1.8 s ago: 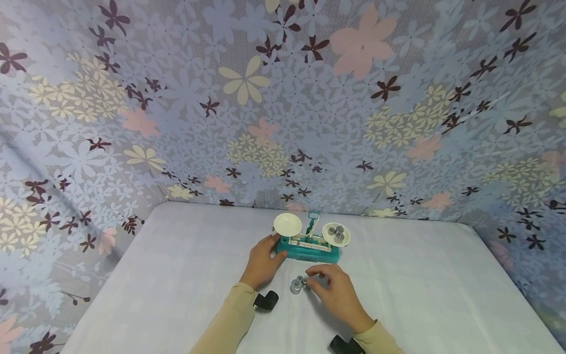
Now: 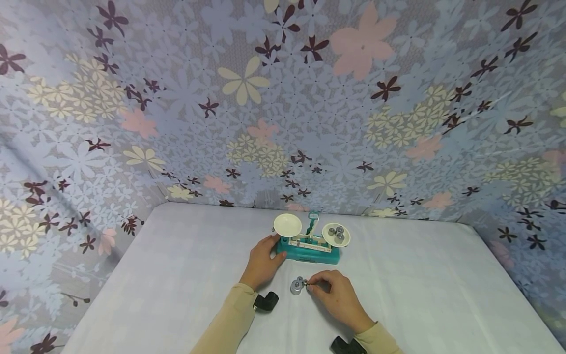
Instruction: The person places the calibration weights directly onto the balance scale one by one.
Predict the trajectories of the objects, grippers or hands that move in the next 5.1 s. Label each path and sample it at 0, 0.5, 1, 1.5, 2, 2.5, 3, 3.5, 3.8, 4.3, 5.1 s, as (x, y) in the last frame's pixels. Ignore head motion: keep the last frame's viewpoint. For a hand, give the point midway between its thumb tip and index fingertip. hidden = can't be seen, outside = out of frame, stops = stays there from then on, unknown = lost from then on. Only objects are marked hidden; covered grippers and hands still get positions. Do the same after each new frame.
small silver calibration weight: (309, 287) (309, 287) (311, 284) (315, 275) (320, 266) (324, 257) (327, 249) (330, 241) stops
right hand: (315, 283) (316, 282) (318, 278) (322, 272) (326, 264) (331, 254) (334, 247) (337, 239) (337, 236) stops

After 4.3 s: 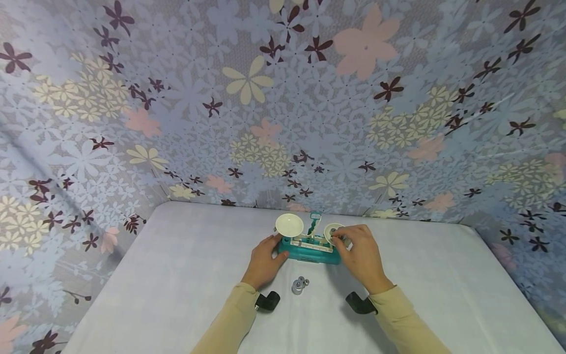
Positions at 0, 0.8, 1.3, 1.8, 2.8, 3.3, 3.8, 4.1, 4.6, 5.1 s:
right hand: (339, 236) (337, 235) (337, 233) (336, 235) (324, 254) (313, 266) (307, 274) (306, 278) stops

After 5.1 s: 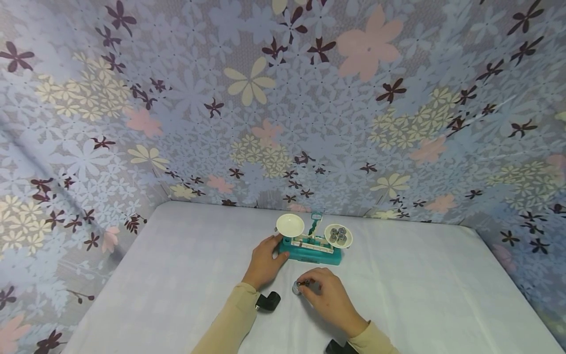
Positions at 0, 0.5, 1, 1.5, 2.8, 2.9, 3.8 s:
large silver calibration weight: (297, 288) (298, 288) (298, 288) (298, 282) (300, 254) (300, 252) (295, 237)
right hand: (304, 283) (303, 283) (304, 284) (306, 275) (307, 249) (307, 247) (302, 231)

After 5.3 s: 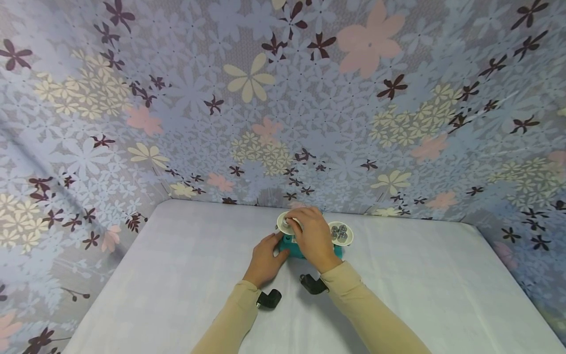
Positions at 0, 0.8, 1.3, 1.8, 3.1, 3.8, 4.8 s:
right hand: (293, 217) (293, 217) (293, 215) (300, 220) (303, 252) (307, 266) (308, 275)

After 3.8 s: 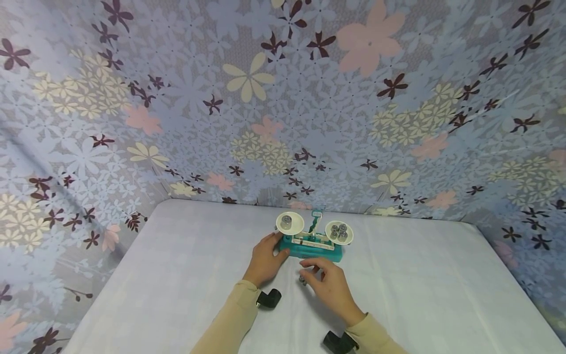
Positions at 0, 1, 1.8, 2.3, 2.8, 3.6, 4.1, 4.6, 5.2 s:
medium silver calibration weight: (302, 279) (302, 279) (303, 283) (304, 279) (304, 267) (302, 246) (299, 235) (297, 229) (295, 226)
right hand: (307, 266) (308, 274) (310, 279) (312, 274) (311, 263) (309, 242) (306, 233) (303, 226) (302, 221)

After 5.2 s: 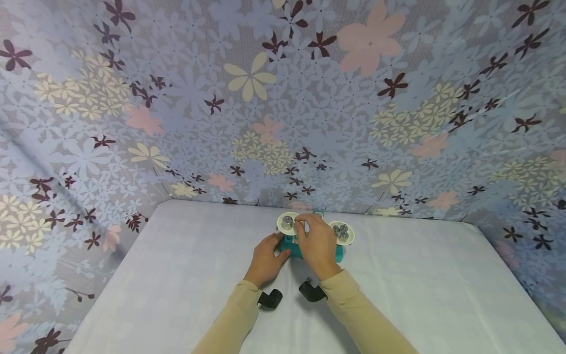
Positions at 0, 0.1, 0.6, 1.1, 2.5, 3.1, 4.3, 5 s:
right hand: (302, 219) (302, 218) (300, 216) (299, 216) (312, 241) (313, 258) (315, 271) (315, 276)

